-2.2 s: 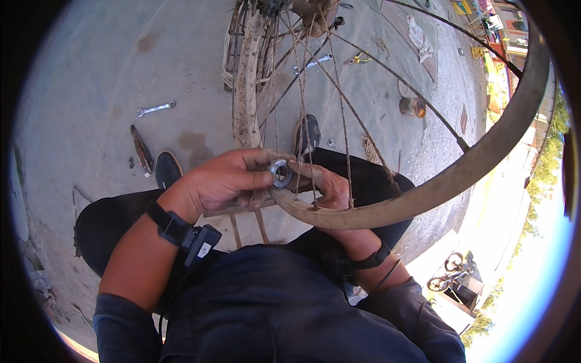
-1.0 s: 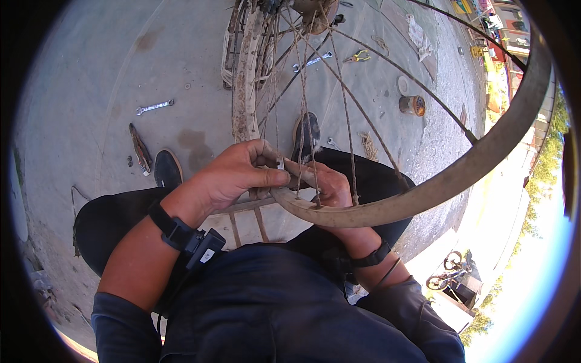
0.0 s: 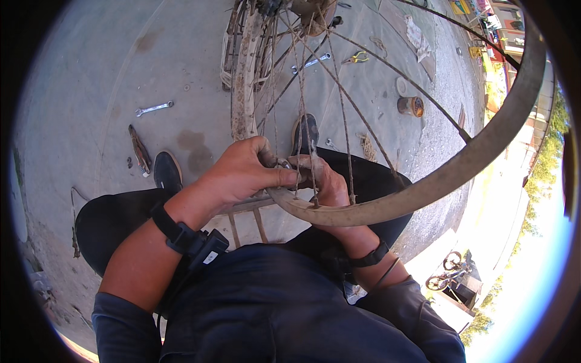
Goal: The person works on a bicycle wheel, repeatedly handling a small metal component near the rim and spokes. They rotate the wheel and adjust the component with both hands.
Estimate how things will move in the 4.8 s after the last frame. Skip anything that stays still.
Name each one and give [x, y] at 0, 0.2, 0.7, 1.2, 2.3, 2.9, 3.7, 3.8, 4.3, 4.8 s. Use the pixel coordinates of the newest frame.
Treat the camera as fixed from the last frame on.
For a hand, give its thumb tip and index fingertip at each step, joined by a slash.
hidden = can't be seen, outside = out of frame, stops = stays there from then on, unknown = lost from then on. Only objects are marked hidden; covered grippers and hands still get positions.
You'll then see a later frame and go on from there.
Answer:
round metal spoke wrench: [282, 166] [280, 165] [277, 162] [275, 161] [273, 167] [259, 162] [246, 153] [246, 151] [248, 145] [268, 163]
left hand: [287, 179]/[275, 166] [289, 179]/[274, 165] [294, 175]/[265, 168] [291, 168]/[265, 164] [278, 165]/[261, 165] [262, 175]/[257, 155] [247, 164]/[242, 143] [247, 162]/[242, 141] [240, 142]/[253, 132] [270, 161]/[269, 149]
right hand: [285, 198]/[297, 161] [286, 198]/[297, 161] [285, 197]/[294, 162] [279, 196]/[290, 158] [280, 196]/[292, 161] [305, 177]/[286, 168] [284, 208]/[283, 172] [283, 210]/[283, 175] [290, 221]/[285, 186] [296, 223]/[294, 180]

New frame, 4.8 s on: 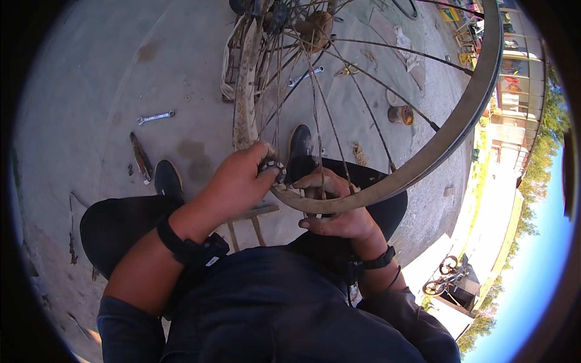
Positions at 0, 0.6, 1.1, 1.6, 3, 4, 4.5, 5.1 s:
round metal spoke wrench: [273, 172] [277, 148] [286, 177] [277, 173] [257, 160] [260, 156] [259, 156] [245, 167]
spoked bicycle wheel: [311, 31] [314, 31] [316, 30] [318, 32] [380, 60] [367, 42] [355, 37] [337, 34]
left hand: [275, 170]/[274, 158] [282, 154]/[280, 147] [287, 168]/[286, 165] [281, 168]/[281, 165] [246, 137]/[262, 160] [251, 138]/[267, 155] [249, 136]/[263, 154] [250, 142]/[260, 146]
right hand: [301, 228]/[298, 188] [302, 228]/[302, 188] [301, 229]/[303, 187] [302, 230]/[304, 184] [432, 111]/[364, 132] [408, 115]/[374, 111] [388, 112]/[375, 107] [344, 157]/[344, 143]

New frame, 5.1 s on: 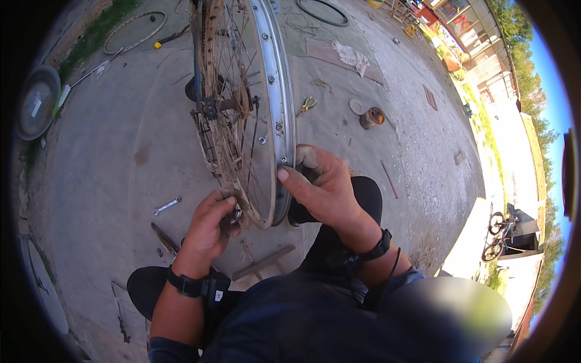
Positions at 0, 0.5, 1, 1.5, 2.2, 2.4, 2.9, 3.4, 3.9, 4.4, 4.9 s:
round metal spoke wrench: [234, 213] [231, 212] [231, 211] [230, 214] [229, 220] [229, 223] [227, 223] [225, 222] [223, 220] [172, 188] [166, 182]
broken spoke piece with nipple: hidden [284, 171] [284, 171] [283, 181] [261, 194] [241, 196] [235, 194] [233, 191] [231, 188] [183, 183] hidden
left hand: [230, 195]/[240, 195] [249, 206]/[244, 204] [250, 207]/[244, 200] [278, 200]/[274, 178] [241, 201]/[240, 183] [221, 199]/[225, 179] [219, 200]/[224, 178] unknown
right hand: [277, 174]/[277, 166] [277, 182]/[278, 175] [277, 184]/[279, 179] [279, 192]/[278, 186] [282, 200]/[282, 181] [279, 197]/[281, 178] [280, 192]/[282, 173] [280, 190]/[283, 174] [281, 188]/[284, 172] [284, 195]/[284, 185] [292, 196]/[287, 183]

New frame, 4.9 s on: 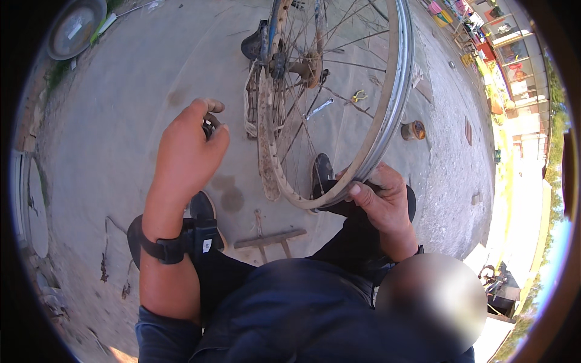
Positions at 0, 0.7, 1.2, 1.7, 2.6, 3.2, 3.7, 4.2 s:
round metal spoke wrench: [209, 129] [232, 128] [265, 170] [278, 180] [286, 189] stops
left hand: [221, 128]/[217, 110] [240, 138]/[237, 109] [267, 179]/[268, 159] [279, 189]/[274, 174] [288, 200]/[283, 182] [292, 204]/[284, 184] [287, 202]/[289, 185] [286, 200]/[289, 179]
right hand: [349, 185]/[344, 169] [321, 167]/[316, 160] [315, 166]/[308, 164] [300, 165]/[293, 157] [304, 194]/[298, 190] [303, 196]/[301, 195] [301, 195]/[299, 193] [300, 193]/[296, 191]

